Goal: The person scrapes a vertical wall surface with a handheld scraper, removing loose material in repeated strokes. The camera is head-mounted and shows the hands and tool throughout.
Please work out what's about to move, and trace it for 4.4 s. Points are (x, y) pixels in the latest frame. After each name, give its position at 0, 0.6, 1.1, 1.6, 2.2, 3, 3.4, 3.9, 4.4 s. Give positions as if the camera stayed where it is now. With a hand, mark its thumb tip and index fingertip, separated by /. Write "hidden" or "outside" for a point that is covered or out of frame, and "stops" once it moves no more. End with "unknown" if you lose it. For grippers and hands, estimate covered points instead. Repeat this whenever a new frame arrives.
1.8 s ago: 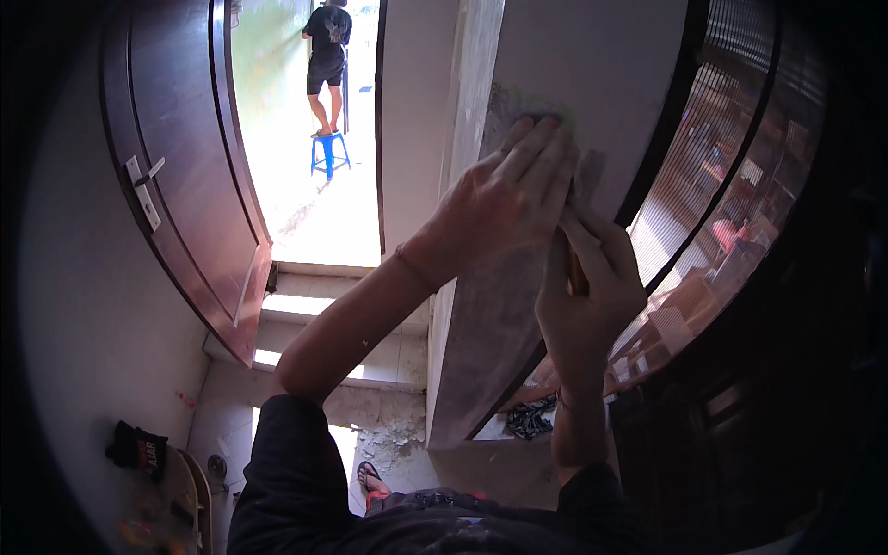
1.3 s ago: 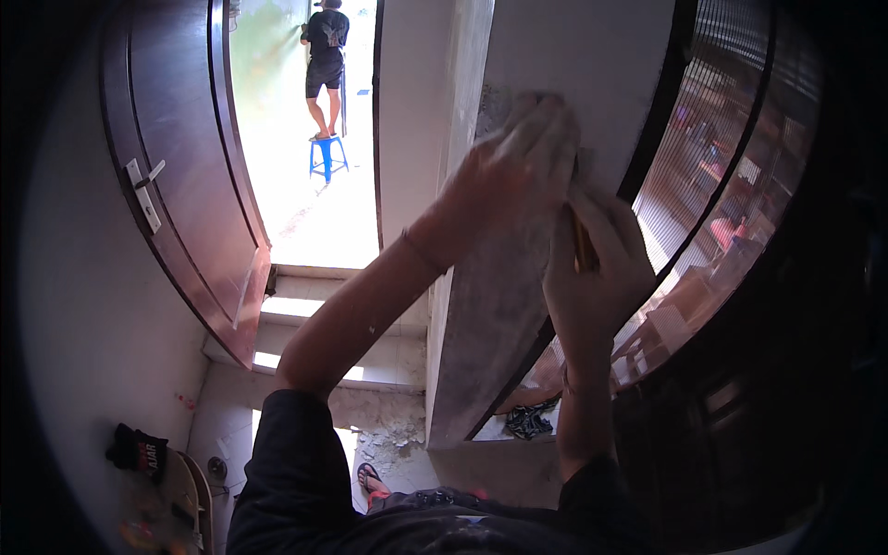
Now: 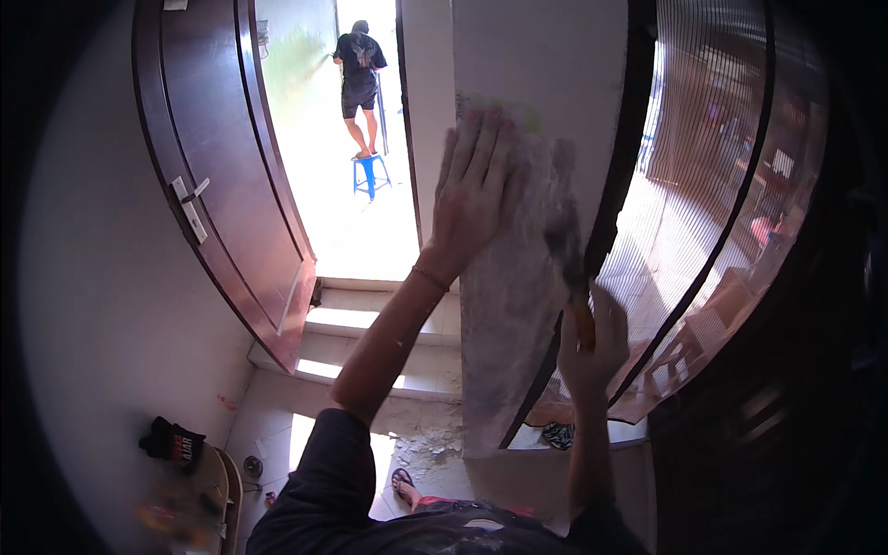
metal scraper with orange and black handle: (576, 280) (566, 502) outside outside (582, 534) (541, 249) (539, 234) (537, 224) (540, 231)
left hand: (515, 175)/(518, 127) (501, 431)/(510, 416) (543, 263)/(533, 224) (556, 216)/(550, 161) (553, 251)/(573, 205) (541, 226)/(552, 207) (552, 220)/(554, 207) (539, 213)/(543, 208) (542, 231)/(552, 218)
right hand: (573, 315)/(588, 296) outside outside outside (578, 539)/(580, 537) (534, 265)/(543, 227) (538, 261)/(553, 219) (527, 255)/(532, 219) (526, 256)/(530, 234)

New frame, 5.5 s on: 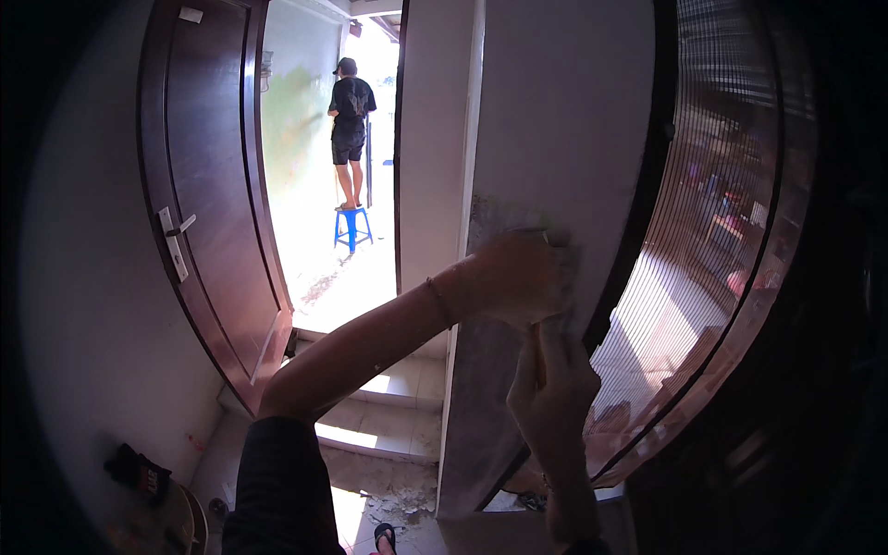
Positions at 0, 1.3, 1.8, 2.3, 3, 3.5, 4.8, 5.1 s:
metal scraper with orange and black handle: (537, 316) (544, 305) (541, 299) (565, 376) (584, 447) (524, 351) (546, 317) (548, 305)
left hand: (528, 310)/(538, 299) (522, 300)/(549, 281) (522, 295)/(550, 269) (489, 420)/(495, 393) (489, 466)/(489, 453) (521, 357)/(527, 371) (542, 304)/(545, 343) (544, 293)/(549, 333)
right hand: (531, 345)/(539, 318) (536, 326)/(545, 298) (534, 322)/(543, 287) (523, 518)/(525, 503) (578, 472)/(583, 453) (502, 393)/(527, 359) (527, 354)/(549, 312) (527, 351)/(550, 308)

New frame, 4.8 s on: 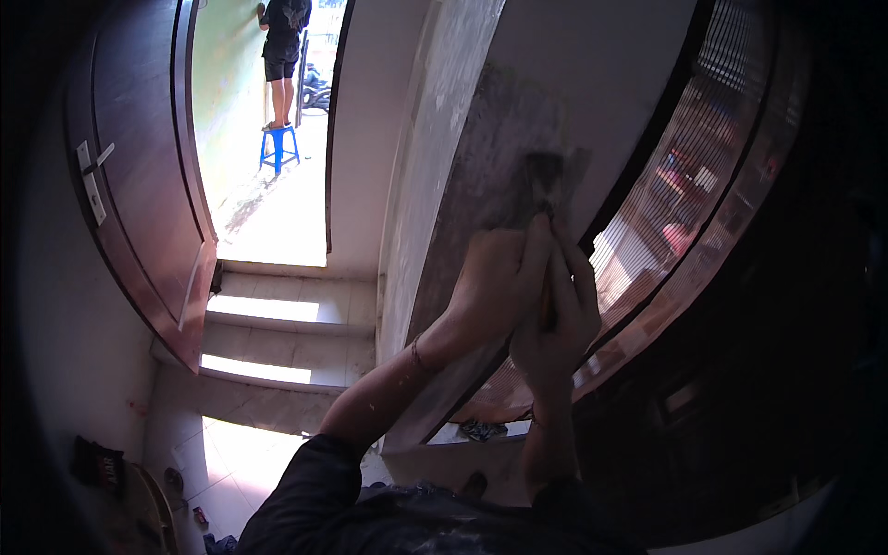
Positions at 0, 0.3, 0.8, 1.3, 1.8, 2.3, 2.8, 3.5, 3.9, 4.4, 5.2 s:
metal scraper with orange and black handle: (545, 233) (549, 219) (548, 223) (549, 223) (553, 219) (552, 221) (552, 223) (556, 220) (562, 204) (566, 195) (564, 192)
left hand: (543, 217)/(536, 264) (549, 204)/(543, 253) (554, 204)/(538, 251) (558, 197)/(542, 243) (558, 193)/(542, 231) (558, 185)/(538, 235) (565, 200)/(541, 233) (569, 176)/(545, 225) (569, 163)/(544, 216) (570, 146)/(548, 206) (569, 135)/(552, 193)
right hand: (521, 276)/(552, 227) (521, 272)/(554, 222) (522, 272)/(553, 222) (530, 267)/(556, 220) (533, 263)/(559, 215) (534, 261)/(558, 213) (535, 265)/(561, 218) (534, 261)/(564, 214) (535, 248)/(564, 203) (549, 239)/(566, 197) (549, 236)/(568, 190)

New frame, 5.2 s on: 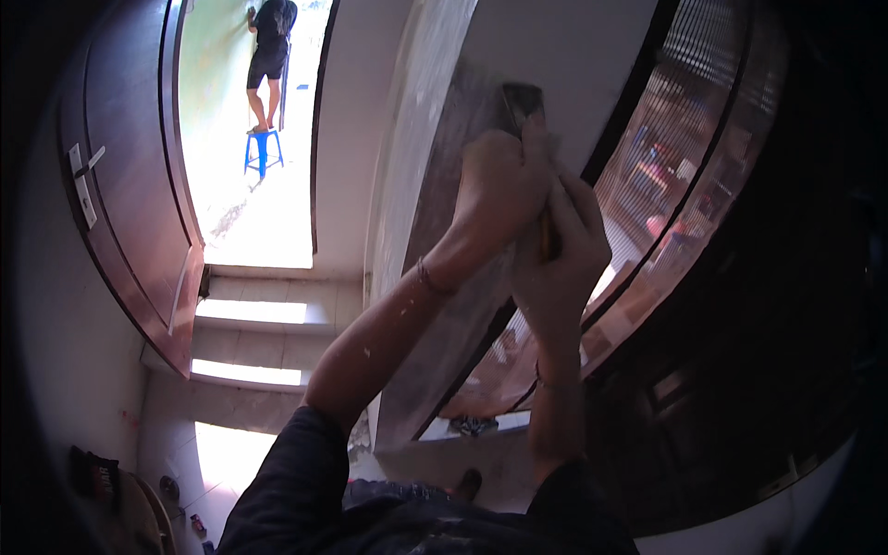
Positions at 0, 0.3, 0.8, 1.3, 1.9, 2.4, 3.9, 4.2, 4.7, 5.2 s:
metal scraper with orange and black handle: (536, 169) (530, 231) (553, 295) (553, 294) (535, 216) (533, 216) (522, 201) stops
left hand: (537, 116)/(525, 173) (522, 210)/(505, 243) (518, 200)/(538, 160) (494, 246)/(504, 219) (533, 221)/(555, 198) (538, 215)/(549, 197) (527, 207)/(529, 196) (529, 200)/(529, 192) (522, 199)/(523, 189) (518, 199)/(519, 189)
right hand: (522, 211)/(539, 167) (523, 271)/(534, 234) (542, 321)/(557, 289) (544, 320)/(559, 288) (515, 245)/(527, 241) (511, 235)/(522, 232) (494, 234)/(505, 224) (500, 234)/(502, 226) (503, 248)/(501, 227) (499, 236)/(500, 217)

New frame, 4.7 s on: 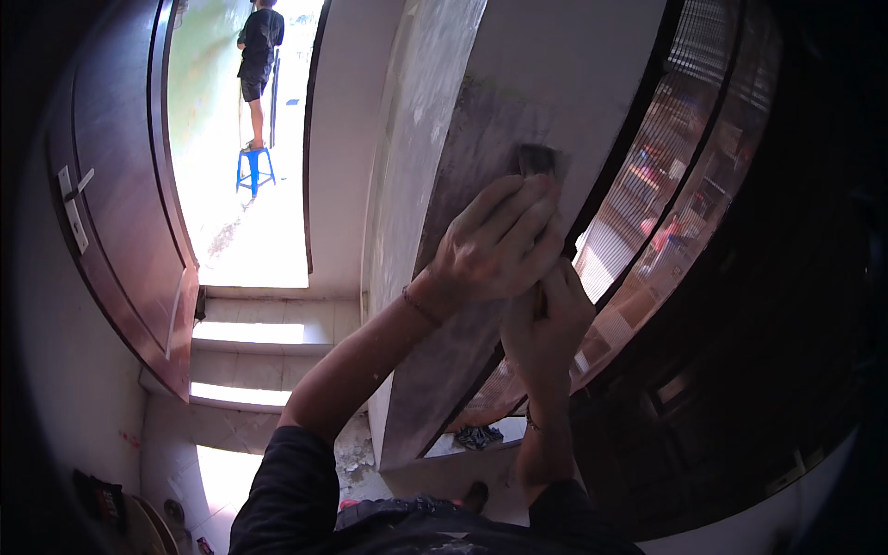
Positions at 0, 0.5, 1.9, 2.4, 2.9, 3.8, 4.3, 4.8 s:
metal scraper with orange and black handle: (538, 230) (539, 224) (533, 221) (539, 214) (539, 202) (548, 195) (555, 182) (499, 427)
left hand: (547, 228)/(548, 218) (541, 227)/(542, 218) (537, 224)/(543, 213) (535, 222)/(544, 204) (535, 211)/(555, 182) (543, 195)/(550, 182) (549, 187)/(566, 165) (543, 201)/(548, 147)
right hand: (526, 278)/(524, 256) (520, 265)/(522, 246) (517, 263)/(521, 237) (531, 256)/(529, 251) (532, 245)/(534, 232) (536, 234)/(535, 227) (541, 214)/(540, 199) (497, 448)/(503, 430)

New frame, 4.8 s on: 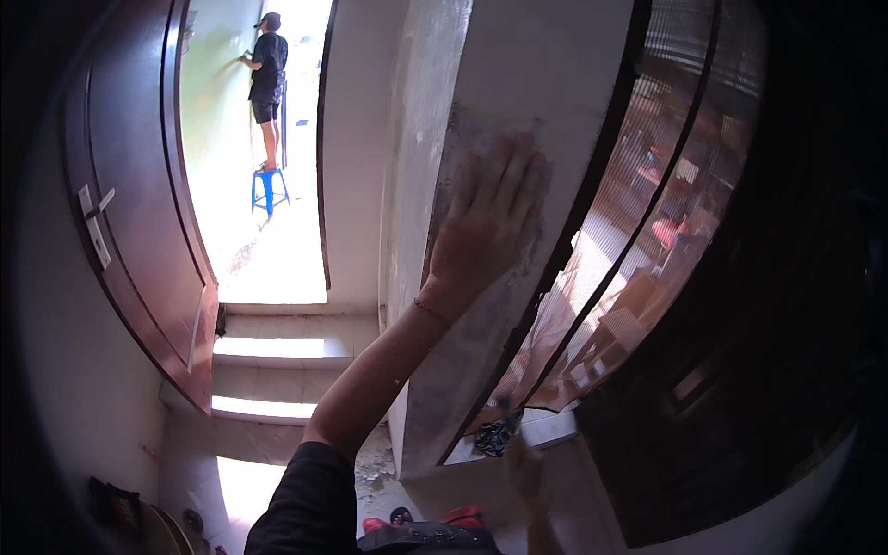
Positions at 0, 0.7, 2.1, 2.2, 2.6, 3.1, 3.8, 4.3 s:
metal scraper with orange and black handle: (512, 427) hidden (548, 360) (545, 311) (536, 262) (539, 245) (550, 231) (534, 246)
left hand: (535, 210)/(535, 161) (456, 424)/(464, 401) (453, 368)/(460, 356) (454, 368)/(464, 354) (454, 364)/(466, 351) (532, 255)/(559, 227) (542, 243)/(555, 223) (527, 247)/(551, 224)
right hand: (510, 447)/(516, 430) (483, 554)/(489, 548) (524, 387)/(548, 356) (525, 345)/(548, 306) (513, 295)/(543, 251) (498, 275)/(539, 238) (516, 261)/(537, 240) (514, 285)/(523, 254)

